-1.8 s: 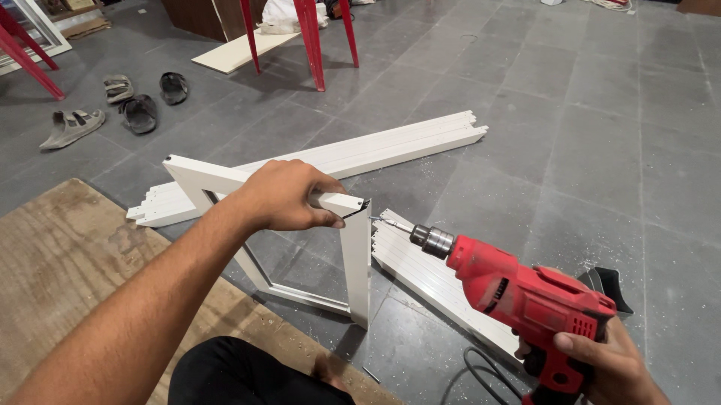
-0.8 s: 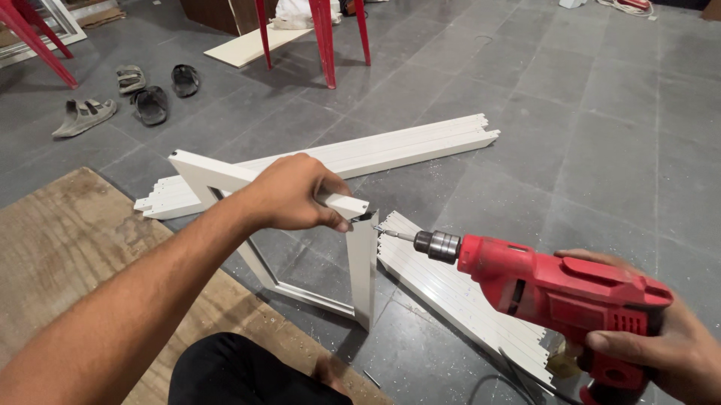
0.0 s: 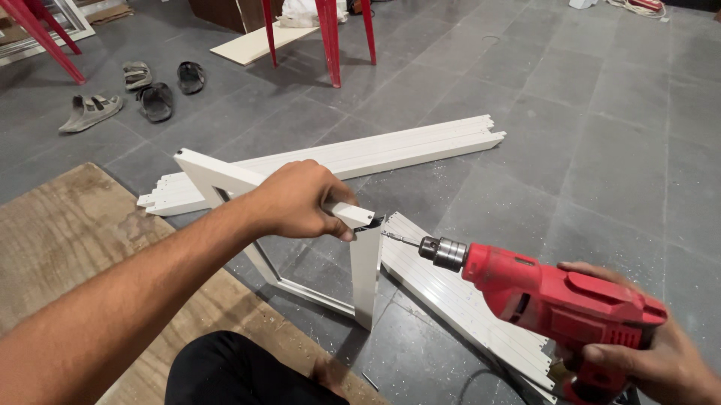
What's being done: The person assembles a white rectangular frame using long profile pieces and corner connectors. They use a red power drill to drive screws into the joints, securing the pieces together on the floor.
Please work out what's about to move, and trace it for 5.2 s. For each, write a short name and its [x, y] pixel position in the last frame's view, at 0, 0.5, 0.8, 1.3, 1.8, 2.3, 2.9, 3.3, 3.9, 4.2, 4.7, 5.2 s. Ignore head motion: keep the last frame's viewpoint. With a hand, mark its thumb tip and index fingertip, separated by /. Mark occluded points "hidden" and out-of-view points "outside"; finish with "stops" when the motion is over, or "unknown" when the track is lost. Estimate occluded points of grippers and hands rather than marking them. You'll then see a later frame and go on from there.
white rectangular frame: [295, 241] [294, 240] [294, 238] [297, 240] [282, 232] [300, 243] [296, 244] [318, 230] [321, 228] [317, 226] [316, 214] [318, 211]
red power drill: [563, 304] [561, 304] [558, 302] [548, 300] [492, 312] [500, 343] [474, 359] [487, 359] [478, 372] [466, 365] [436, 362] [436, 356]
left hand: [347, 243]/[350, 219] [347, 240]/[353, 218] [345, 240]/[354, 217] [356, 243]/[355, 219] [330, 178]/[321, 197] [338, 196]/[290, 168] [315, 197]/[317, 195] [333, 183]/[340, 179] [335, 179]/[348, 177] [329, 184]/[346, 183] [329, 179]/[338, 189] [331, 177]/[339, 185]
right hand: [588, 354]/[573, 277] [580, 355]/[572, 278] [581, 354]/[570, 274] [567, 353]/[562, 274] [513, 354]/[509, 294] [516, 351]/[521, 308] [515, 348]/[498, 324] [535, 352]/[499, 347] outside/[528, 376] [521, 399]/[509, 364] [458, 352]/[454, 328] [432, 334]/[434, 310]

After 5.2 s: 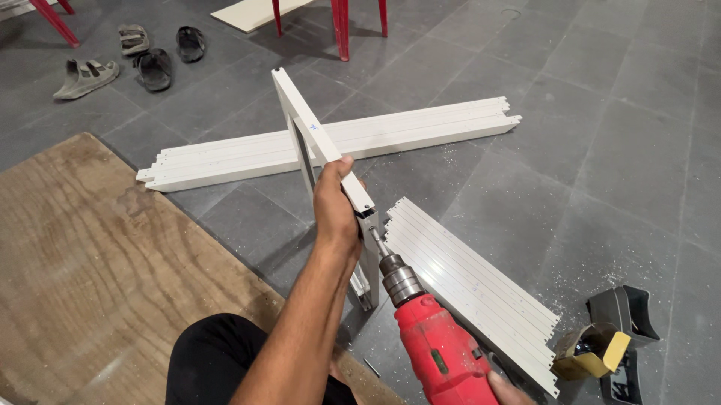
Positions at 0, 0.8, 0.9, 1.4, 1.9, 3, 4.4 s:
white rectangular frame: [330, 197] [341, 197] [340, 198] [340, 210] [362, 213] [299, 251] [297, 259]
red power drill: [439, 343] [444, 338] [445, 343] [470, 381] [442, 372] [396, 391] [396, 391]
left hand: [346, 161]/[353, 170] [355, 160]/[367, 171] [356, 159]/[370, 165] [363, 160]/[372, 158] [393, 174]/[388, 180] [382, 287]/[388, 260] [383, 294]/[386, 269]
right hand: [438, 323]/[440, 298] [467, 367]/[474, 328] [473, 381]/[482, 339] [475, 402]/[487, 356] [454, 365]/[448, 361] [376, 313]/[383, 297] [386, 299]/[392, 278]

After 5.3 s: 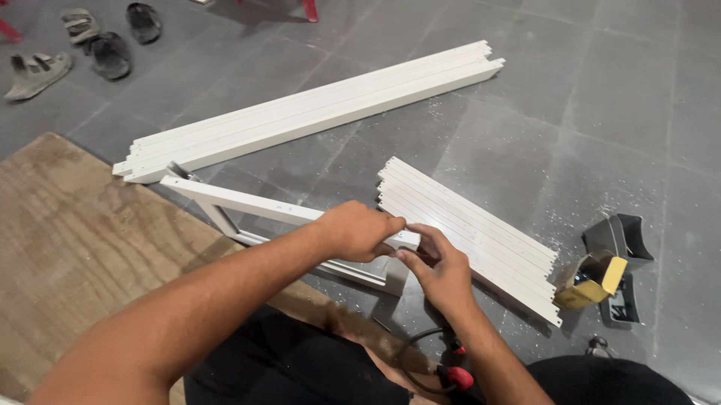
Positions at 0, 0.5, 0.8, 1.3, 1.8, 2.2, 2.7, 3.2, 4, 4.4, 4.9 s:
white rectangular frame: [299, 231] [300, 233] [305, 232] [304, 233] [308, 227] [305, 223] [306, 225] [344, 243] [345, 242] [342, 235] [343, 235]
left hand: [392, 255]/[392, 229] [188, 151]/[153, 141] [177, 160]/[178, 167] [176, 164]/[164, 163] [180, 142]/[173, 146] [183, 150]/[177, 144] [173, 153]/[186, 142] [227, 167]/[239, 152] [273, 187]/[250, 158] [278, 177]/[257, 156] [278, 179]/[257, 154]
right hand: [398, 253]/[408, 226] [402, 246]/[412, 232] [395, 252]/[402, 232] [392, 258]/[401, 238] [401, 260]/[411, 241] [416, 247]/[426, 231] [422, 248]/[429, 231] [296, 219]/[307, 191] [250, 188]/[256, 162] [262, 181]/[270, 156] [270, 184]/[275, 163]

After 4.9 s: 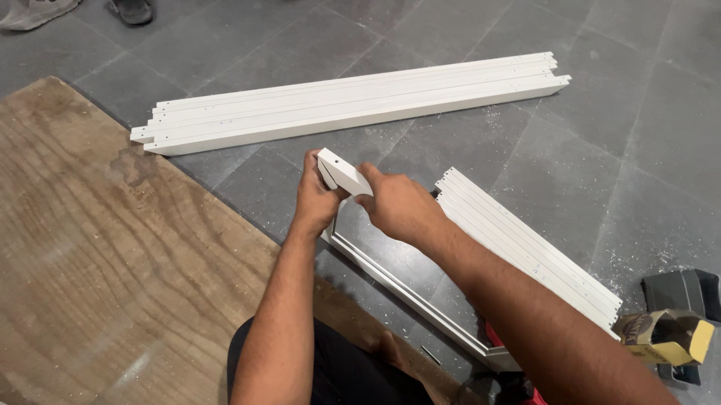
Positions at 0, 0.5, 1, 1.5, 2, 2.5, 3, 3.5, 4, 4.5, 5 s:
white rectangular frame: [428, 267] [427, 267] [437, 273] [383, 234] [371, 229] [397, 239] [408, 243] [415, 245] [441, 253] [433, 245] [420, 243]
left hand: [351, 188]/[332, 157] [353, 186]/[330, 150] [354, 183]/[330, 142] [299, 168]/[272, 132] [273, 176]/[236, 138] [483, 279]/[490, 236] [491, 277]/[492, 253] [507, 279]/[509, 254] [509, 282]/[505, 250] [515, 275]/[514, 247] [508, 277]/[505, 249]
right hand: [360, 200]/[364, 175] [361, 202]/[365, 175] [363, 204]/[370, 174] [573, 334]/[593, 282] [514, 274]/[519, 257] [510, 276]/[520, 256] [513, 280]/[519, 260] [522, 292]/[531, 265] [703, 374]/[703, 359] [673, 352]/[676, 344] [671, 315]/[663, 301]

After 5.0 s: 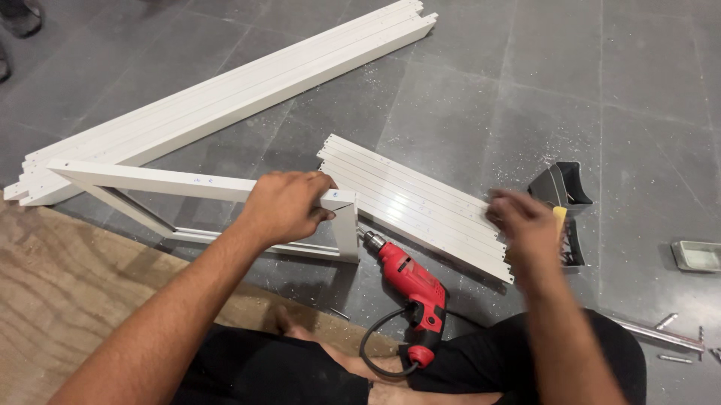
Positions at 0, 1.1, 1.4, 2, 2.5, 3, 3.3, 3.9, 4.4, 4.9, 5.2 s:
right hand: [499, 205]/[496, 194] [366, 201]/[361, 199] [375, 198]/[373, 193] [366, 200]/[363, 196] [363, 198]/[361, 194] [374, 194]/[369, 194] [371, 205]/[368, 199] [363, 203]/[365, 197] [361, 206]/[367, 197] [365, 205]/[365, 195] [369, 205]/[369, 194]

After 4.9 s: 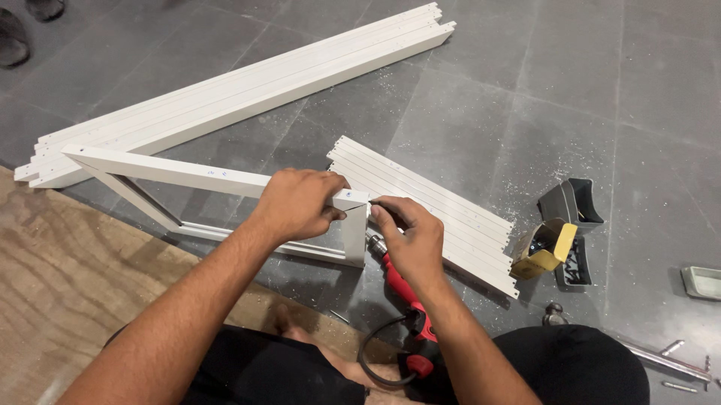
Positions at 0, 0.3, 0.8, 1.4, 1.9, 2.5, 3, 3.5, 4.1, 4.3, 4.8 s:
white rectangular frame: [232, 207] [231, 209] [231, 207] [231, 206] [228, 205] [226, 219] [185, 252] [194, 257] [227, 257] [240, 255] [218, 230]
small black screw: [373, 202] [374, 203] [374, 202] [372, 201] [370, 202] [392, 201] [281, 237] [234, 262] [283, 255] [325, 251] [364, 229]
left hand: [340, 216]/[335, 195] [340, 217]/[335, 195] [340, 216]/[335, 194] [338, 215]/[336, 192] [335, 215]/[334, 192] [303, 226]/[305, 194] [237, 281]/[239, 234] [238, 289]/[239, 235] [279, 285]/[282, 229] [294, 273]/[299, 225] [320, 254]/[331, 220]
right hand: [378, 209]/[378, 200] [382, 210]/[383, 199] [379, 208]/[380, 199] [378, 199]/[377, 211] [370, 208]/[372, 198] [402, 203]/[402, 188] [299, 268]/[297, 243] [262, 287]/[254, 268] [304, 280]/[298, 254] [343, 274]/[341, 241] [382, 238]/[379, 223]

